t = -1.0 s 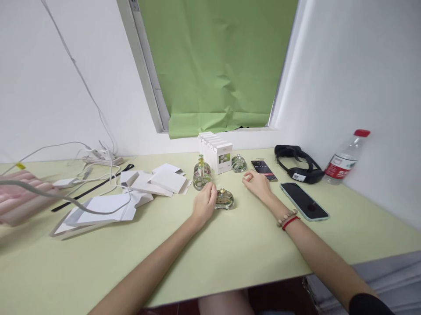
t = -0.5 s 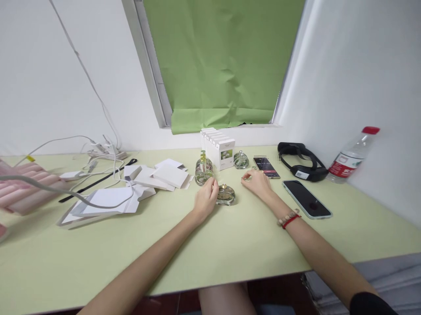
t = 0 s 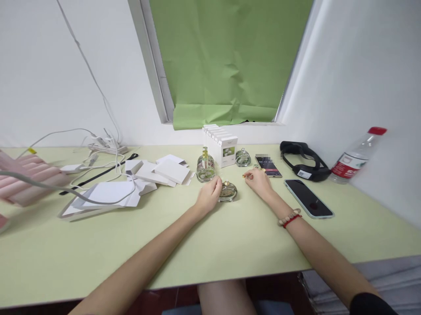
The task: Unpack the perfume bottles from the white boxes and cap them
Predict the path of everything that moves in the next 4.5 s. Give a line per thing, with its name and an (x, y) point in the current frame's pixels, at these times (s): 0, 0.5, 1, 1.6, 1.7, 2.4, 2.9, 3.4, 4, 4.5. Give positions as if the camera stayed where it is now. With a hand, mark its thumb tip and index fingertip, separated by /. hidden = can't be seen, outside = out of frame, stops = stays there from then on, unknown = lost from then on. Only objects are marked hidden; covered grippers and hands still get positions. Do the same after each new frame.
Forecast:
small gold perfume cap: (247, 176) (235, 173) (227, 181) (245, 176) (245, 176) (234, 175) (232, 176) (230, 178) (227, 180) (226, 182)
right hand: (248, 179)/(244, 177) (235, 172)/(234, 171) (230, 179)/(228, 177) (247, 179)/(246, 173) (244, 179)/(241, 174) (234, 170)/(232, 176) (231, 177)/(231, 174) (249, 160)/(252, 154) (230, 177)/(228, 165) (228, 181)/(226, 169)

